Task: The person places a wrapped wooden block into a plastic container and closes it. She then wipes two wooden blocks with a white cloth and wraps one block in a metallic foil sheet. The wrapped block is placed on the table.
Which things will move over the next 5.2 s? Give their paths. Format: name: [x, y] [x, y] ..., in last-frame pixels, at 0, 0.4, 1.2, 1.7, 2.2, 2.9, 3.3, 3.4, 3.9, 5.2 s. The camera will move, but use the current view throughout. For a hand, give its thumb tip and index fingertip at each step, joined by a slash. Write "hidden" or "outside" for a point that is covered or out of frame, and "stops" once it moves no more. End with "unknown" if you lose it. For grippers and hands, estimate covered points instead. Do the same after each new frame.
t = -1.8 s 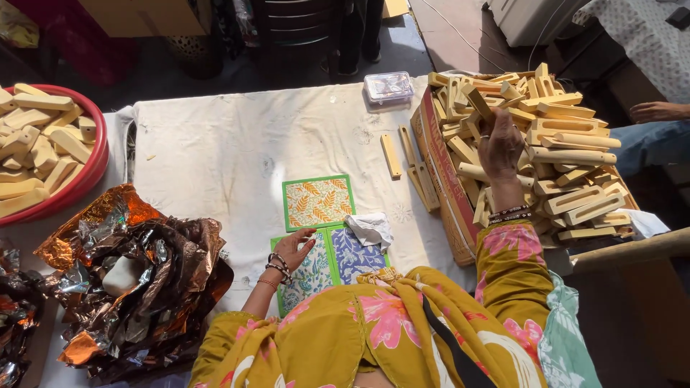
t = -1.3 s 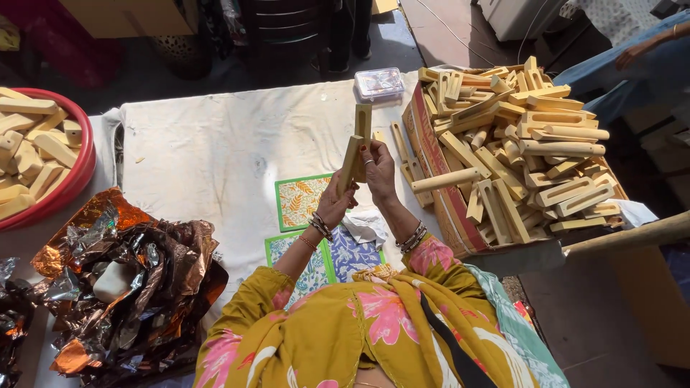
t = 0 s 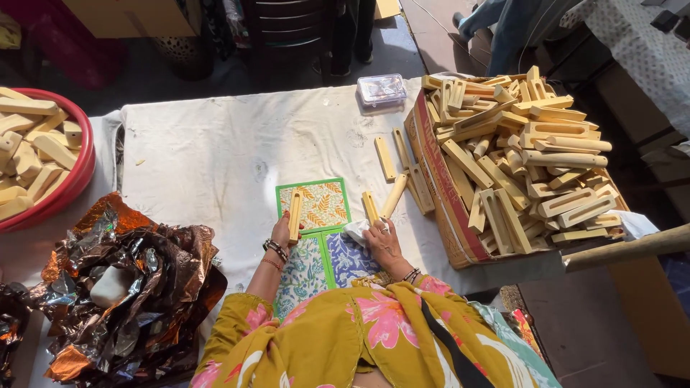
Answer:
slotted wooden block: [295, 216] [346, 201] [322, 191] [318, 189] [327, 210] [312, 200] [317, 199] [315, 190] [319, 185] [311, 166]
white cloth: [357, 231] [322, 193] [335, 200] [329, 207] [330, 178] [315, 187] [316, 179] [295, 218] [302, 215] [336, 138]
left hand: [285, 213]/[296, 213] [322, 205]/[339, 213] [324, 201]/[333, 197] [322, 206]/[318, 200] [307, 197]/[332, 203] [325, 220]/[310, 201] [326, 223]/[315, 204] [326, 220]/[313, 205] [325, 217]/[314, 190] [300, 173]/[305, 164]
right hand: [369, 239]/[361, 230] [333, 220]/[333, 207] [330, 191]/[336, 190] [328, 207]/[326, 193] [330, 186]/[327, 169] [328, 196]/[317, 179] [330, 181]/[323, 170] [321, 211]/[308, 201] [321, 215]/[307, 208] [335, 151]/[331, 137]

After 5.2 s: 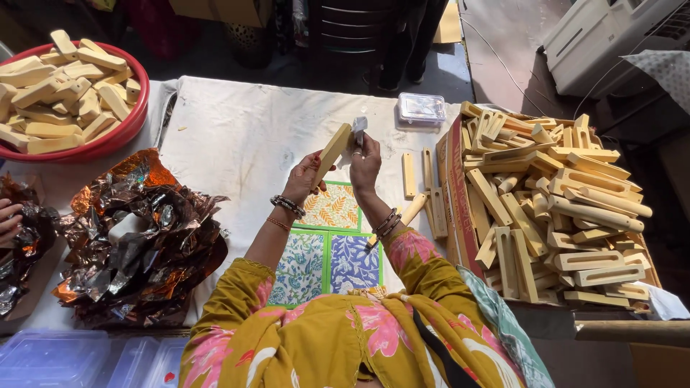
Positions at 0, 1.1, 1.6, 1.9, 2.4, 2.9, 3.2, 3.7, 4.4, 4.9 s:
slotted wooden block: [331, 154] [297, 170] [309, 158] [306, 165] [302, 168] [302, 167] [319, 156] [314, 188] [315, 196] [317, 201]
slotted wooden block: [376, 236] [376, 236] [376, 236] [376, 236] [376, 236] [376, 236] [376, 236] [375, 226] [335, 212] [313, 177]
white cloth: [359, 129] [312, 139] [347, 124] [311, 149] [316, 135] [328, 137] [305, 168] [397, 202] [345, 205] [328, 181]
left hand: [318, 157]/[326, 151] [292, 163]/[304, 173] [313, 179]/[313, 168] [317, 185]/[316, 170] [313, 191]/[309, 168] [310, 188]/[308, 165] [316, 190]/[312, 175] [310, 190]/[309, 197] [320, 214]/[318, 189] [308, 188]/[312, 201]
right hand: [356, 146]/[356, 132] [318, 154]/[312, 140] [347, 140]/[344, 127] [319, 165]/[312, 152] [323, 148]/[317, 138] [328, 149]/[327, 140] [315, 183]/[307, 173] [391, 200]/[402, 205] [345, 221]/[349, 208] [333, 191]/[334, 186]

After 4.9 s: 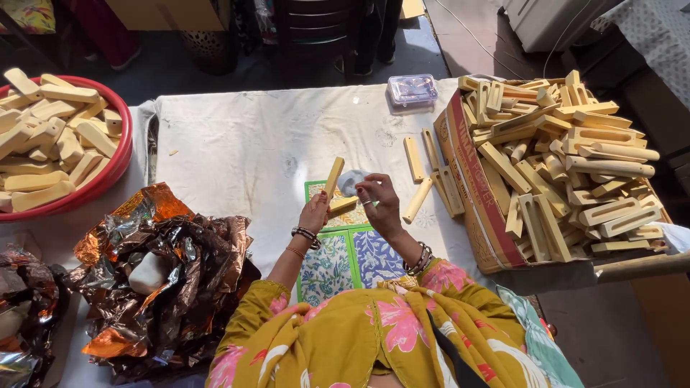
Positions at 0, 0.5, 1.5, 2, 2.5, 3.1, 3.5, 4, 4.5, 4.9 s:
slotted wooden block: [332, 180] [337, 172] [316, 184] [327, 187] [331, 188] [323, 180] [326, 184] [334, 192] [336, 193] [327, 176]
white cloth: [351, 182] [337, 184] [373, 141] [351, 147] [362, 137] [360, 145] [350, 146] [347, 150] [353, 149] [328, 196]
left hand: [325, 191]/[330, 203] [326, 191]/[338, 201] [329, 185]/[333, 183] [327, 182]/[338, 185] [346, 196]/[339, 194] [333, 183]/[333, 180] [338, 186]/[339, 184] [333, 186]/[341, 187] [338, 185]/[347, 187] [320, 182]/[331, 189]
right hand: [358, 191]/[358, 186] [341, 200]/[334, 188] [365, 144]/[365, 144] [348, 156]/[348, 152] [357, 142]/[358, 142] [355, 153]/[357, 150] [349, 151]/[350, 147] [347, 158]/[346, 156] [351, 155]/[351, 154] [333, 200]/[335, 197]

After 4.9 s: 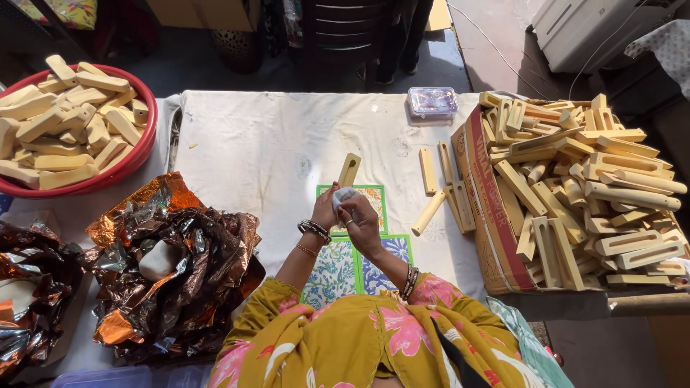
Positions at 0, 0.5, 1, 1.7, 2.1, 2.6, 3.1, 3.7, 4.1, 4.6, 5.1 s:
slotted wooden block: [358, 209] [358, 209] [358, 209] [358, 209] [358, 209] [352, 200] [347, 167] [358, 175] [356, 177] [350, 215] [355, 217]
slotted wooden block: [347, 177] [343, 183] [344, 184] [350, 175] [344, 197] [342, 198] [354, 166] [361, 179] [357, 174] [351, 213] [356, 212]
white cloth: [343, 197] [354, 186] [363, 179] [341, 185] [385, 201] [384, 220] [399, 227] [417, 235] stops
left hand: [335, 183]/[345, 191] [333, 183]/[342, 175] [335, 182]/[348, 194] [342, 187]/[346, 185] [343, 211]/[338, 200] [334, 215]/[328, 206] [349, 186]/[345, 183] [348, 177]/[358, 173] [347, 189]/[341, 169] [335, 228]/[333, 219] [332, 241]/[329, 233]
right hand: [347, 202]/[349, 199] [360, 191]/[362, 188] [360, 187]/[364, 185] [339, 201]/[339, 195] [383, 197]/[384, 195] [385, 220]/[387, 220] [389, 204]/[397, 198] [364, 177]/[359, 168] [357, 184]/[360, 168] [363, 224]/[357, 207] [363, 220]/[368, 199]

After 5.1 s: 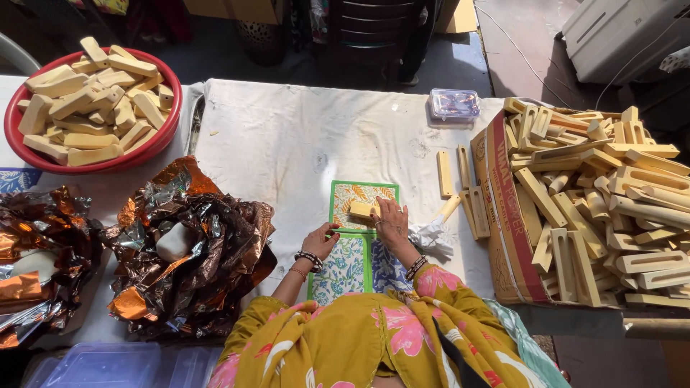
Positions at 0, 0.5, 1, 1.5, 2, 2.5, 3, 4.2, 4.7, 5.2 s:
slotted wooden block: [363, 211] [369, 215] [362, 224] [353, 223] [354, 219] stops
slotted wooden block: [364, 207] [370, 210] [363, 217] [353, 217] [354, 214] stops
copper and silver foil sheet: hidden hidden hidden hidden hidden hidden hidden [166, 234] [225, 207] [320, 164]
white stone weight: [175, 241] [175, 241] [175, 241] [175, 241] [175, 241] [172, 235] [170, 230] [153, 238] [163, 239] [164, 237]
left hand: [339, 234]/[337, 227] [320, 249]/[316, 242] [302, 260]/[296, 250] [190, 285]/[184, 279] [196, 290]/[180, 282] [165, 262]/[136, 241] [169, 249]/[146, 234] [160, 240]/[139, 238] [170, 249]/[146, 235] [208, 207]/[191, 196]
right hand: [371, 215]/[377, 195] [385, 235]/[387, 217] [380, 242]/[381, 228] [360, 226]/[360, 218] [230, 238]/[219, 229] [185, 245]/[171, 240] [187, 246]/[170, 237] [189, 222]/[188, 216] [275, 161]/[274, 155] [371, 189]/[367, 180]

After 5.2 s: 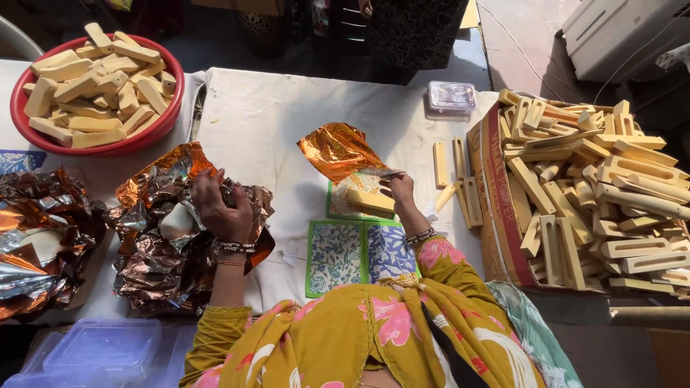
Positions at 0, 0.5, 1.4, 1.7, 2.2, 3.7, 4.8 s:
slotted wooden block: [370, 204] [370, 204] [370, 204] [370, 204] [370, 204] hidden [429, 197]
slotted wooden block: [372, 198] [372, 198] [372, 198] [372, 198] [372, 198] hidden [433, 194]
copper and silver foil sheet: [340, 152] [358, 170] [368, 177] [340, 182] [339, 206] [353, 223] [369, 189]
copper and silver foil sheet: hidden hidden [307, 205] [300, 199] [297, 200] [297, 200] [350, 169]
left hand: [236, 184]/[221, 171] [352, 190]/[342, 154] [303, 240]/[299, 223] [325, 235]/[308, 222] [315, 227]/[308, 218] [329, 245]/[323, 242] [358, 200]/[347, 201]
right hand: [390, 179]/[386, 170] [376, 189]/[378, 191] [394, 200]/[396, 207] [374, 205]/[381, 213] [376, 221]/[386, 227] [387, 210]/[384, 193] [429, 211]/[443, 207]

